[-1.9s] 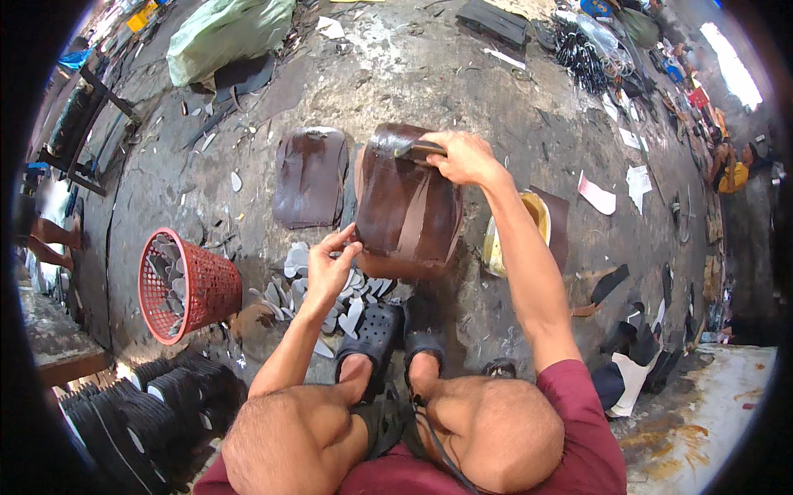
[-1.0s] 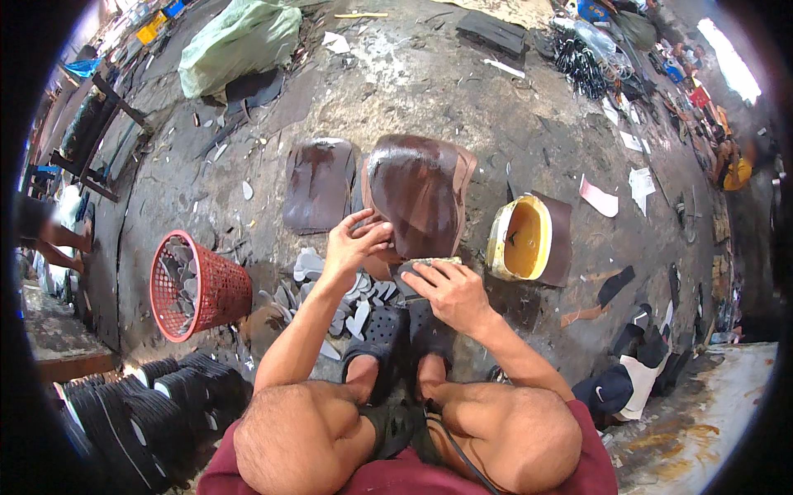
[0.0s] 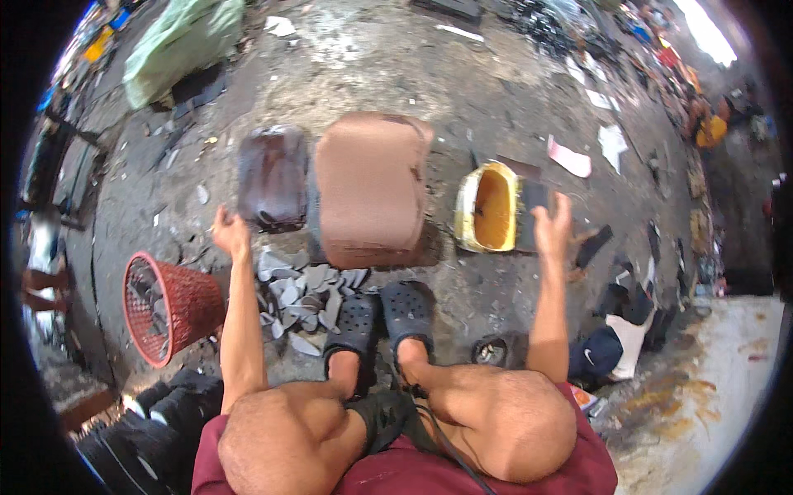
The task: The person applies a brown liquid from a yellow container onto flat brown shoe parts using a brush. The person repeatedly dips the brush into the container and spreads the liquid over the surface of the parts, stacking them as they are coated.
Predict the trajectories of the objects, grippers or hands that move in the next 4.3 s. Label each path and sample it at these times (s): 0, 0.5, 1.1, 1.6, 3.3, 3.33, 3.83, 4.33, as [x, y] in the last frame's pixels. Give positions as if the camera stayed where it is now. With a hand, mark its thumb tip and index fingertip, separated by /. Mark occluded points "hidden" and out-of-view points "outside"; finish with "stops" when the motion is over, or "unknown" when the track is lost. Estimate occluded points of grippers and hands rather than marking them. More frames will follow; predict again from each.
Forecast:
flat dark glue brush: [530, 213] [544, 213] [504, 119] [414, 138] [328, 236] [344, 205] [368, 125] [428, 129]
left hand: [248, 207]/[236, 200] [332, 233]/[316, 209] [361, 257]/[376, 229] [372, 270]/[383, 244] [416, 314]/[437, 289] [412, 305]/[432, 279] [388, 272]/[399, 241] [386, 268]/[400, 239]
right hand: [543, 211]/[558, 195] [544, 212]/[554, 196] [512, 124]/[515, 102] [414, 142]/[428, 116] [363, 248]/[348, 223] [370, 225]/[357, 196] [396, 121]/[370, 119] [447, 139]/[429, 123]

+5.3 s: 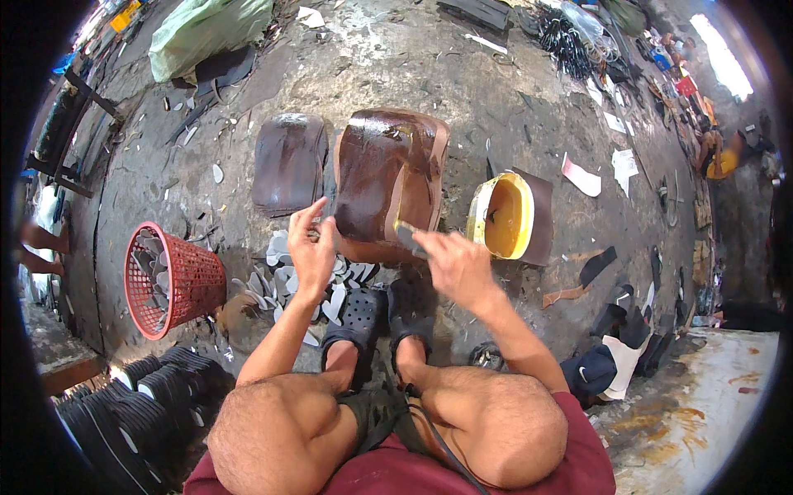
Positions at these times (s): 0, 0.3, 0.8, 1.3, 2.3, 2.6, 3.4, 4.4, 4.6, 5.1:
flat dark glue brush: [415, 239] [422, 178] [390, 142] [398, 245] [477, 218] [474, 164] [381, 94] [524, 182] [521, 215] [538, 258]
flat brown sheet: [388, 178] [388, 178] [388, 178] [387, 174] [288, 140] [287, 164] stops
left hand: [330, 225]/[328, 203] [331, 240]/[330, 218] [334, 240]/[333, 219] [352, 221]/[345, 204] [266, 158]/[258, 153] [271, 197]/[261, 181] [361, 239]/[372, 261] [346, 249]/[353, 248] [372, 240]/[389, 244] [405, 294]/[410, 269]
right hand: [433, 253]/[421, 233] [436, 197]/[432, 174] [404, 150]/[393, 134] [415, 263]/[387, 246] [492, 242]/[480, 210] [474, 172]/[477, 147] [389, 78]/[385, 84] [531, 182]/[535, 176] [522, 214]/[539, 202] [546, 259]/[547, 237]

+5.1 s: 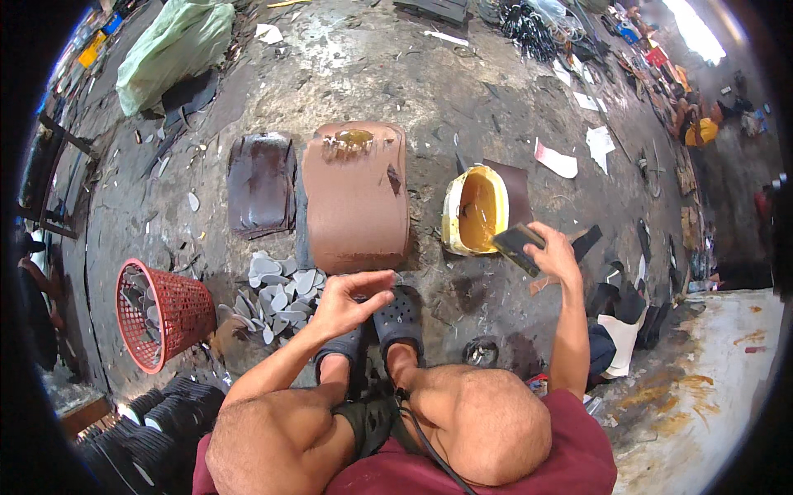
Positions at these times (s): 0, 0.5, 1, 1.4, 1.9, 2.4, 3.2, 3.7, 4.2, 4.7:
flat dark glue brush: [520, 249] [417, 134] [363, 118] [285, 224] [300, 273] [316, 251] [348, 135] [405, 151] [403, 141] [399, 277]
left hand: [387, 301]/[390, 276] [350, 266]/[359, 239] [358, 274]/[367, 245] [356, 273]/[365, 241] [368, 278]/[376, 244] [408, 329]/[425, 309] [370, 276]/[381, 243] [364, 280]/[383, 244] [360, 261]/[381, 222] [327, 253]/[330, 233]
right hand: [528, 249]/[528, 227] [423, 128]/[430, 104] [366, 122]/[373, 101] [302, 214]/[275, 209] [324, 270]/[295, 271] [332, 256]/[316, 247] [381, 125]/[352, 123] [427, 160]/[412, 142] [409, 147]/[415, 123] [417, 278]/[405, 265]

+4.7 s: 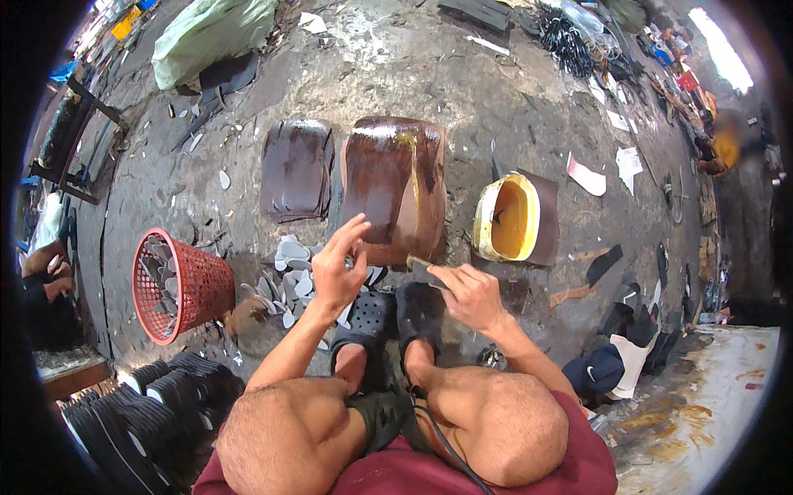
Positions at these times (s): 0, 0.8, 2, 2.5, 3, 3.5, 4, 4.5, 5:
flat dark glue brush: [429, 273] [391, 191] [464, 181] [428, 122] [428, 143] [326, 214] [333, 244] [355, 246] [425, 109]
flat brown sheet: [392, 187] [392, 187] [292, 146] [292, 170] stops
left hand: [360, 243]/[366, 223] [340, 222]/[340, 204] [272, 155]/[271, 150] [352, 235]/[349, 211] [383, 270]/[397, 245] [380, 270]/[397, 241] [391, 270]/[399, 241] [428, 324]/[442, 307] [395, 272]/[412, 239]
right hand: [446, 276]/[437, 263] [406, 198]/[391, 181] [476, 201]/[471, 173] [436, 126]/[441, 108] [429, 148]/[441, 128] [346, 204]/[316, 200] [356, 244]/[323, 242] [361, 259]/[351, 246] [441, 121]/[423, 99]

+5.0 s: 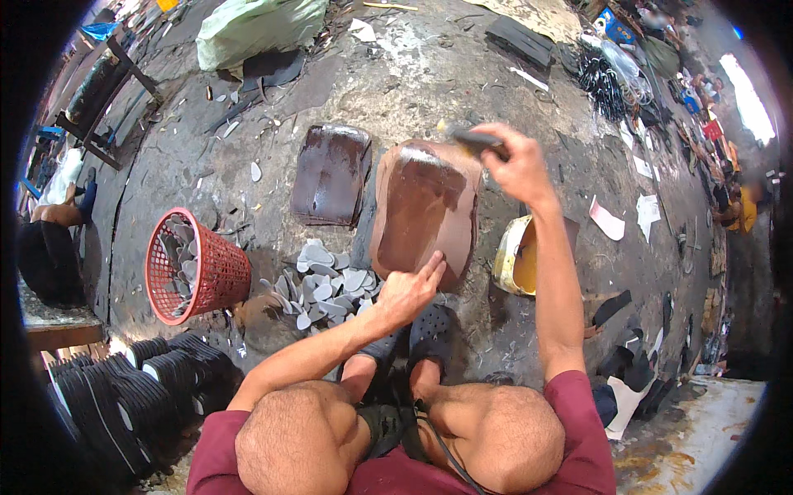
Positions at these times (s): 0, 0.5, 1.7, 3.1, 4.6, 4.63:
flat dark glue brush: [473, 140] [421, 150] [458, 243] [431, 271] [485, 154] [477, 152]
flat brown sheet: [423, 213] [423, 213] [423, 213] [428, 205] [329, 176] [329, 176]
left hand: [417, 291]/[439, 262] [415, 291]/[435, 267] [408, 258]/[410, 237] [370, 262]/[374, 244] [414, 272]/[437, 241] [413, 274]/[435, 244]
right hand: [487, 154]/[473, 130] [447, 148]/[420, 142] [478, 259]/[470, 239] [438, 286]/[420, 271] [490, 153]/[491, 134] [483, 151]/[486, 132]

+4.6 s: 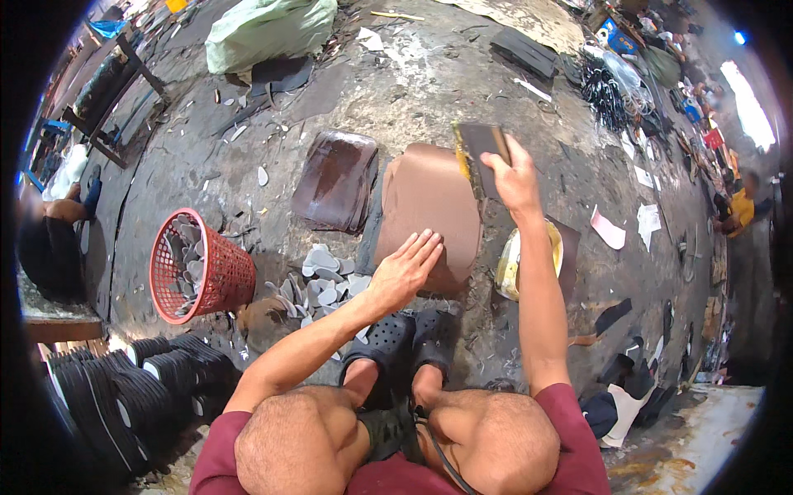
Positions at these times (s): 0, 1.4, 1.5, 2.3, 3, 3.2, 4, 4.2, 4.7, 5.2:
flat dark glue brush: [481, 156] [431, 166] [371, 250] [377, 260] [421, 174] [480, 169] [464, 205] [450, 265] [469, 160] [436, 183]
left hand: [417, 275]/[439, 246] [418, 287]/[443, 260] [421, 291]/[442, 262] [445, 339]/[466, 322] [422, 288]/[443, 266] [426, 285]/[444, 266] [419, 277]/[443, 259] [399, 265]/[413, 250] [416, 292]/[438, 259] [376, 268]/[373, 246]
right hand: [487, 155]/[489, 137] [432, 180]/[423, 167] [400, 249]/[375, 241] [400, 274]/[398, 253] [445, 171]/[422, 171] [500, 183]/[479, 170] [474, 215]/[471, 195] [469, 277]/[459, 256] [469, 176]/[466, 158] [457, 195]/[441, 177]

